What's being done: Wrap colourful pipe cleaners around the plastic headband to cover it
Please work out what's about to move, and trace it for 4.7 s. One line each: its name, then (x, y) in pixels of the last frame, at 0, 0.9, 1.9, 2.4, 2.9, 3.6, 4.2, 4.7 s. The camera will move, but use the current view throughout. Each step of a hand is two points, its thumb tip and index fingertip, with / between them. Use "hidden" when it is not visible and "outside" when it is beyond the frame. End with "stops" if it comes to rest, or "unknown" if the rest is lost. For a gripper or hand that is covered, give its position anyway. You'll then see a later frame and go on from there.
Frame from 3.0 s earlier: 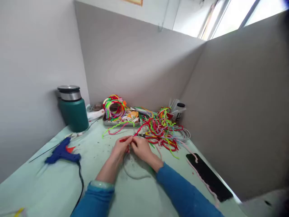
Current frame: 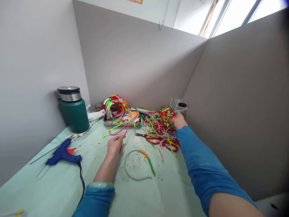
hot pink pipe cleaner: hidden (143, 137) (138, 136) (140, 141) (132, 151) (136, 144) (131, 146) (130, 145)
right hand: (176, 109)/(170, 110) (150, 131)/(149, 133) (158, 129)/(154, 132) (143, 136)/(136, 136) (140, 141)/(138, 141) (139, 141)/(139, 142) (168, 139)/(164, 139) unknown

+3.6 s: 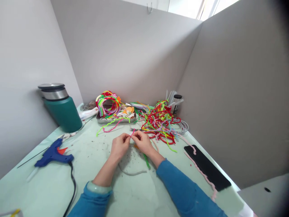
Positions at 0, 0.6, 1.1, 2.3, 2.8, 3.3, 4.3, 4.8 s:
hot pink pipe cleaner: (130, 140) (125, 142) (124, 141) (122, 147) stops
red-handled scissors: (160, 137) (160, 135) hidden (168, 128) (143, 137) (142, 141) (145, 136) (147, 135)
left hand: (130, 137)/(131, 139) (128, 136)/(129, 139) (127, 136)/(128, 139) (128, 136)/(128, 138) (127, 134)/(125, 136) stops
right hand: (133, 136)/(133, 137) (164, 132)/(160, 132) unknown

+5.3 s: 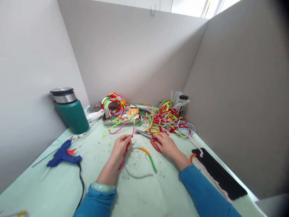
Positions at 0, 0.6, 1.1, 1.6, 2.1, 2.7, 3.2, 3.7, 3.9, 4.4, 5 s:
hot pink pipe cleaner: (126, 148) (129, 148) (137, 144) (139, 142) (146, 139) (146, 133) (148, 134) (153, 134) (153, 134) (150, 134) (145, 137)
left hand: (133, 136)/(132, 137) (135, 137)/(135, 139) (141, 141)/(141, 144) (140, 141)/(141, 145) (141, 143)/(142, 146) (140, 141)/(142, 144) (138, 140)/(139, 143) (142, 143)/(142, 150) (141, 142)/(142, 147) (139, 139)/(140, 142) (141, 141)/(143, 138)
right hand: (156, 141)/(153, 135) (153, 139)/(151, 136) (149, 133)/(148, 137) (144, 138)/(143, 141) (152, 131)/(151, 139) (141, 138)/(141, 140) (151, 131)/(151, 135) (156, 129)/(157, 134) (155, 129)/(157, 134) (155, 130)/(156, 134) (145, 137)/(145, 139)

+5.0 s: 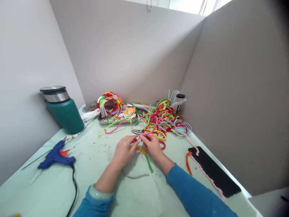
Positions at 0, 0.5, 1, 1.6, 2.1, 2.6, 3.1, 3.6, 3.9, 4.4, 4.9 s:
partly wrapped plastic headband: (131, 149) (131, 149) (131, 149) (131, 149) (131, 149) (132, 148) (131, 145) stops
hot pink pipe cleaner: (141, 137) (138, 137) (135, 142) (128, 146) (116, 154) (110, 150) (112, 153) stops
left hand: (137, 141)/(139, 137) (133, 141)/(134, 141) (134, 143)/(137, 143) (133, 145)/(133, 148) (136, 142)/(138, 144) (129, 141)/(131, 142) (135, 139)/(134, 144) (136, 140)/(135, 142) stops
right hand: (141, 136)/(141, 138) (148, 131)/(149, 135) (144, 134)/(145, 135) (147, 131)/(146, 134) (140, 138)/(141, 140) (139, 148)/(142, 149) (139, 144)/(139, 145) (141, 142)/(140, 144) (141, 142)/(140, 144) (140, 143)/(140, 145) (141, 141)/(138, 140)

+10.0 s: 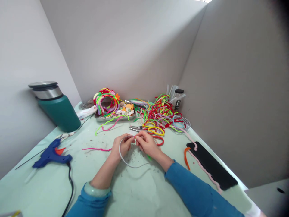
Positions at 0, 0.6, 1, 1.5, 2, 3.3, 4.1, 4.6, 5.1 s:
partly wrapped plastic headband: (125, 138) (126, 138) (127, 138) (127, 137) (129, 140) (133, 144) (133, 145) (133, 144) (131, 141)
hot pink pipe cleaner: (110, 150) (111, 150) (111, 150) (109, 153) (111, 152) (113, 155) (118, 148) (137, 137) (121, 138)
left hand: (135, 138)/(135, 141) (136, 140)/(136, 144) (136, 140)/(136, 144) (133, 135)/(134, 138) (134, 138)/(136, 138) (136, 143)/(138, 144) (138, 142)/(140, 142) (134, 140)/(136, 142) (127, 135)/(126, 132)
right hand: (136, 137)/(136, 139) (137, 139)/(136, 140) (137, 140)/(137, 140) (139, 139)/(137, 139) (139, 138)/(138, 138) (140, 138)/(139, 138) (141, 140)/(139, 140) (140, 138)/(139, 139) (142, 138)/(141, 138)

